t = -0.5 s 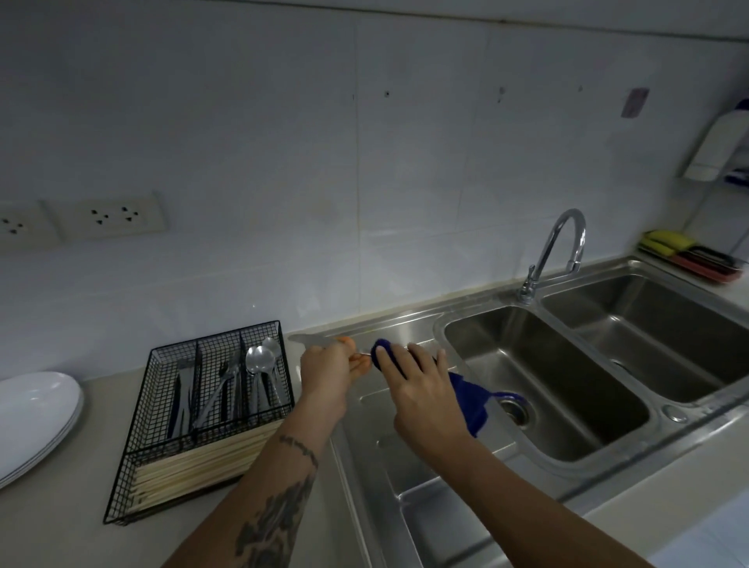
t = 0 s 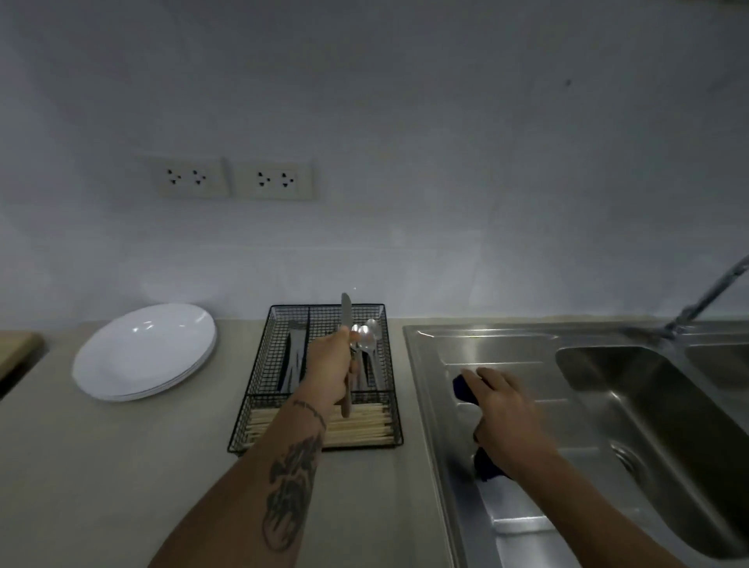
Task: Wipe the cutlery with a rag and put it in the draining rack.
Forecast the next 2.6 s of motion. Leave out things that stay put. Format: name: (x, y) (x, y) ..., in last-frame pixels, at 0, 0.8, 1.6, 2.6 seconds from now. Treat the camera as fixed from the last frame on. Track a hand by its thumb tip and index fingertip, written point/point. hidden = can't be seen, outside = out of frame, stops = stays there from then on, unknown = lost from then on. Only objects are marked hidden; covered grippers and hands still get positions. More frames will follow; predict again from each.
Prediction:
dark blue rag: (477, 427) (442, 420) (479, 467) (485, 553)
left hand: (344, 328)/(359, 340) (289, 345)/(290, 352) (471, 465)/(469, 431) (467, 544)/(456, 502)
right hand: (491, 447)/(468, 389) (457, 403)/(435, 366) (502, 441)/(487, 412) outside/(493, 514)

